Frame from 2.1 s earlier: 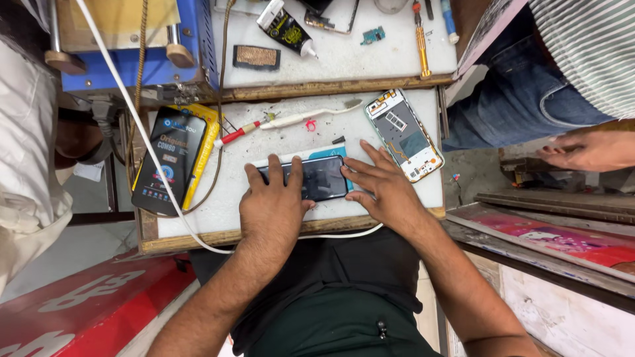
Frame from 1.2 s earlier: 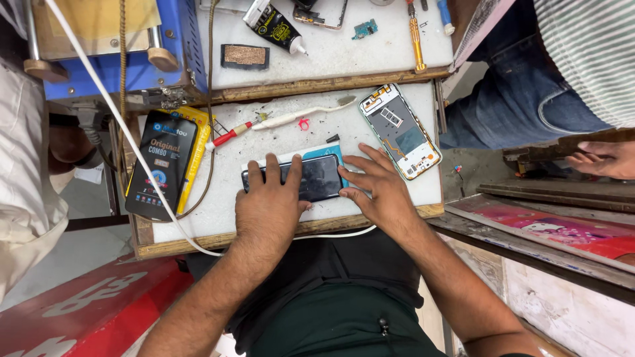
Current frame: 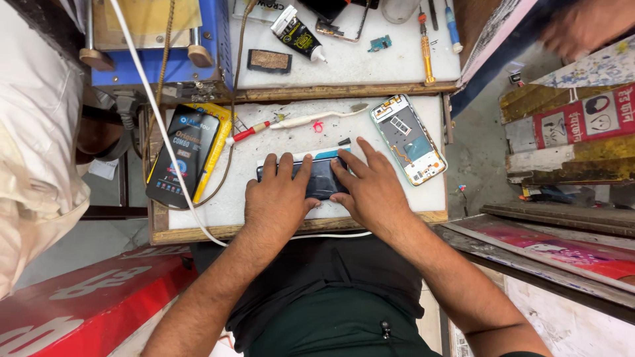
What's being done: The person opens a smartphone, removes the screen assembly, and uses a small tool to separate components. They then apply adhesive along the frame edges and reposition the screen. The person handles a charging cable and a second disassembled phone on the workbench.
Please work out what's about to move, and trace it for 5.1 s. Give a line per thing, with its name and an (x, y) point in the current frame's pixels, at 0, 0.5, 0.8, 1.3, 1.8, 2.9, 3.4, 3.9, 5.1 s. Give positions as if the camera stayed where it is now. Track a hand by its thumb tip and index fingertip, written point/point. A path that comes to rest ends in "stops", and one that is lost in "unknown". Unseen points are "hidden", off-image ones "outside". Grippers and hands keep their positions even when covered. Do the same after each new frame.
dark blue smartphone: (308, 180) (303, 187) (300, 191) (300, 191) (305, 193) (310, 194) stops
left hand: (316, 209)/(307, 160) (276, 212)/(268, 185) (277, 215)/(270, 186) (281, 221)/(278, 185) (286, 222)/(281, 188) (282, 223)/(270, 191) (284, 222)/(271, 200) (295, 230)/(283, 180) (301, 227)/(297, 203)
right hand: (333, 202)/(333, 164) (334, 206)/(331, 170) (316, 215)/(307, 174) (307, 219)/(287, 180) (311, 219)/(293, 185) (311, 222)/(289, 192) (308, 219)/(289, 191) (309, 220)/(297, 193) (333, 219)/(323, 203)

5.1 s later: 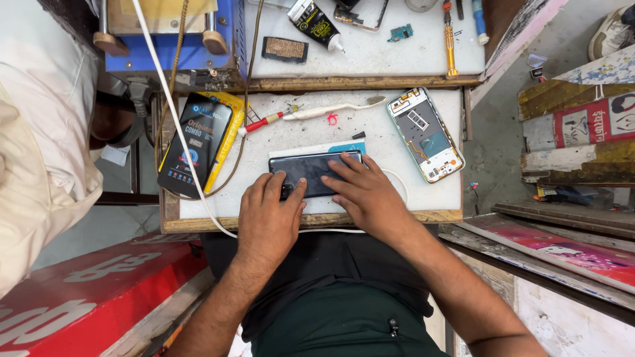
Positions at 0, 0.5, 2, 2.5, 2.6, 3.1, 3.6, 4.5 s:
white charging cable: (316, 230) (322, 229) (320, 230) (320, 229) (321, 228) (330, 247) (318, 235) (318, 235)
left hand: (304, 206)/(301, 180) (324, 199)/(324, 174) (311, 202)/(308, 172) (288, 191)/(294, 162) (287, 183)/(290, 158) (286, 179)/(283, 166) (274, 177)/(255, 151) (272, 204)/(256, 176)
right hand: (338, 199)/(328, 182) (386, 190)/(386, 186) (343, 203)/(340, 174) (347, 186)/(339, 161) (349, 179)/(338, 157) (349, 177)/(342, 159) (343, 204)/(330, 164) (330, 202)/(310, 158)

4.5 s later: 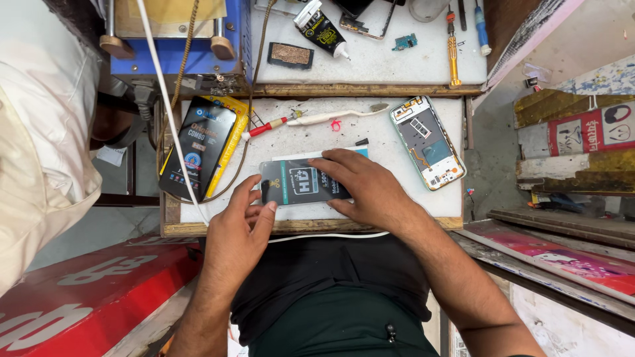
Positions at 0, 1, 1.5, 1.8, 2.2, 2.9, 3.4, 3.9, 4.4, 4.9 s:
dark blue smartphone: (310, 182) (309, 181) (322, 180) (321, 181) (330, 184) (321, 181) stops
phone screen panel with copper back: (310, 181) (379, 181) (398, 189) (394, 188) (393, 189) (387, 190) stops
left hand: (273, 206)/(256, 177) (264, 199)/(252, 171) (282, 178)/(273, 159) (295, 160)/(279, 157) (342, 162)/(327, 151) (347, 164)/(338, 159) stops
right hand: (331, 205)/(312, 160) (361, 209)/(360, 157) (373, 210)/(390, 155) (368, 210)/(384, 152) (367, 210)/(380, 153) (364, 210)/(374, 154) stops

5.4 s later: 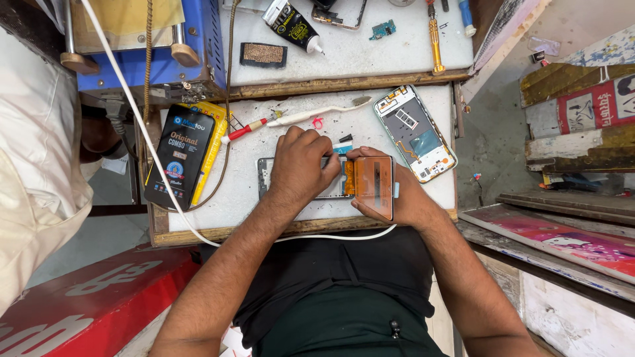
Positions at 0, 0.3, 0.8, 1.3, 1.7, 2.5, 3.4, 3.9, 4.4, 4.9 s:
left hand: (336, 158)/(327, 155) (337, 160)/(327, 155) (334, 158)/(327, 155) (335, 157)/(327, 155) (333, 155)/(329, 152) (338, 159)/(340, 154) (328, 159)/(333, 146) (333, 159)/(338, 153) (319, 158)/(316, 153) (332, 156)/(339, 151)

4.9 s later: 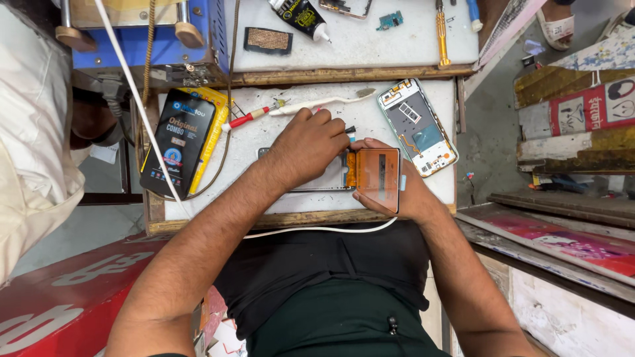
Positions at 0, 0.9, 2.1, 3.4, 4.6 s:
left hand: (331, 149)/(338, 144) (294, 135)/(292, 143) (331, 153)/(320, 150) stops

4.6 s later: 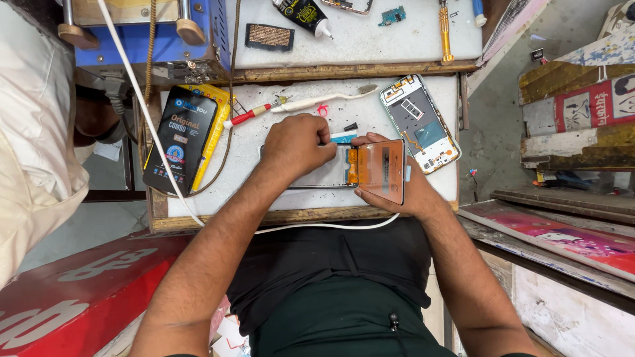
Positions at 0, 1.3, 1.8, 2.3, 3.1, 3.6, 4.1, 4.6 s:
left hand: (331, 150)/(323, 145) (336, 144)/(322, 148) (336, 143)/(323, 148) (338, 143)/(323, 150) (321, 136)/(319, 131) (325, 143)/(333, 144) (330, 145)/(328, 143) (326, 153)/(329, 144)

